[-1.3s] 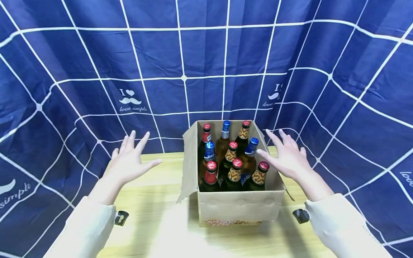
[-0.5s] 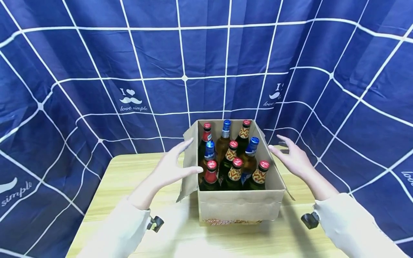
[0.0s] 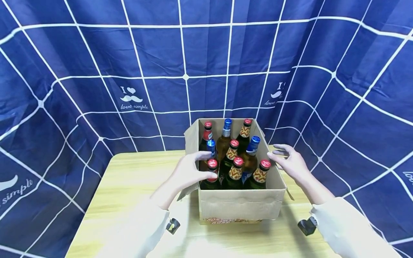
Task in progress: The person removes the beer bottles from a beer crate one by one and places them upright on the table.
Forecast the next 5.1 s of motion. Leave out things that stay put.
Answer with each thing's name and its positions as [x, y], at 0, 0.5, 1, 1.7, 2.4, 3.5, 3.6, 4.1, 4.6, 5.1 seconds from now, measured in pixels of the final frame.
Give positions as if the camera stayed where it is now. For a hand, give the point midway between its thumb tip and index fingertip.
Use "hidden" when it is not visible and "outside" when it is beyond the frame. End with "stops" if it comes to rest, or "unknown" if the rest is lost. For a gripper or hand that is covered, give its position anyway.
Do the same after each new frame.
green beer bottle with red neck label: [211, 180] [211, 180] [212, 180] [210, 160] [162, 127] [125, 155] [127, 158] [126, 159] [127, 157] [129, 155]
left hand: [220, 164] [222, 170] [223, 170] [220, 128] [154, 80] [121, 133] [122, 135] [120, 136] [121, 135] [121, 145]

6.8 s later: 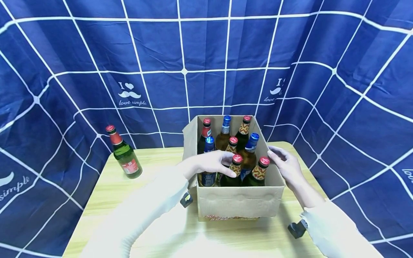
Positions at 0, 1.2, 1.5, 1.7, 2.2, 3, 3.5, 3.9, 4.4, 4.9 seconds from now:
green beer bottle with gold neck label: [232, 176] [230, 162] [230, 135] [222, 116] [160, 110] [147, 148] [150, 151] stops
left hand: [243, 166] [245, 140] [237, 99] [220, 73] [143, 58] [145, 124] [149, 129] [148, 130] [146, 130] [158, 119]

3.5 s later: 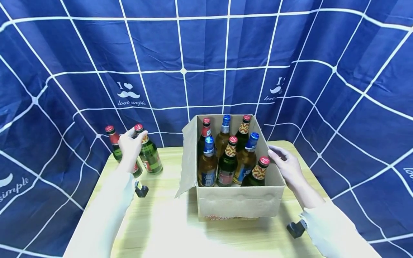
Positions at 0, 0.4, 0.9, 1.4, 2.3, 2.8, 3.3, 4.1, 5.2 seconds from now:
green beer bottle with gold neck label: [148, 152] [147, 153] [147, 153] [137, 154] stops
green beer bottle with gold neck label: [256, 176] [256, 176] [256, 176] [256, 176] [256, 176] [256, 176] [257, 176] [254, 177] [237, 124]
left hand: [148, 130] [147, 130] [145, 130] [156, 120] [265, 116] [272, 152] [271, 168] [269, 170] [245, 76]

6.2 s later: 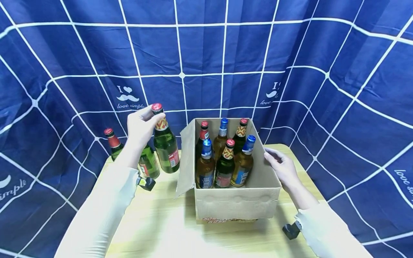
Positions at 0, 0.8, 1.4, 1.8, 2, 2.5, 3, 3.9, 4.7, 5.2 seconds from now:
green beer bottle with gold neck label: [165, 143] [167, 154] stops
clear beer bottle with blue cap: [205, 166] [205, 166] [205, 166] [205, 166] [205, 166] [205, 166] [206, 167] [206, 142] [160, 145] [130, 176]
left hand: [167, 109] [168, 129] [168, 130] [172, 125] [181, 126] [214, 144] [216, 149] [213, 110] [154, 104] [121, 146]

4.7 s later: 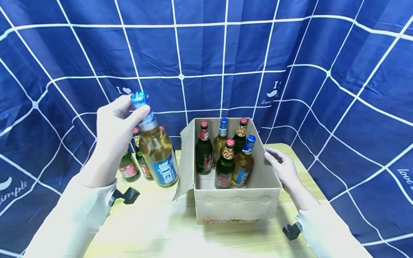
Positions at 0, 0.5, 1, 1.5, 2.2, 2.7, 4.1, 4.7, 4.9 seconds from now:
clear beer bottle with blue cap: [156, 145] [129, 177] [114, 178] stops
green beer bottle with gold neck label: [225, 166] [225, 166] [225, 166] [225, 166] [225, 166] [225, 166] [225, 167] [225, 162] [227, 155]
left hand: [152, 105] [121, 147] [103, 154] [99, 155] [100, 128] [188, 103] [242, 152] [238, 137] [240, 125]

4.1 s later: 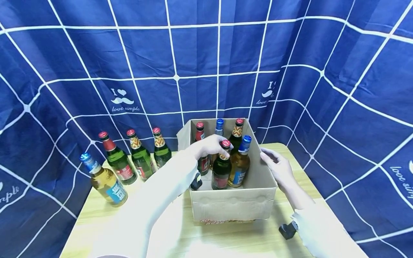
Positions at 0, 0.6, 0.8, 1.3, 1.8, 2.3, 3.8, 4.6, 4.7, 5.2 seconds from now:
green beer bottle with gold neck label: [221, 168] [221, 163] [222, 155] [202, 109] [147, 130] [137, 174] [123, 161] stops
left hand: [237, 153] [233, 138] [235, 126] [201, 70] [138, 87] [133, 143] [129, 141] [208, 104] [218, 108] [246, 131]

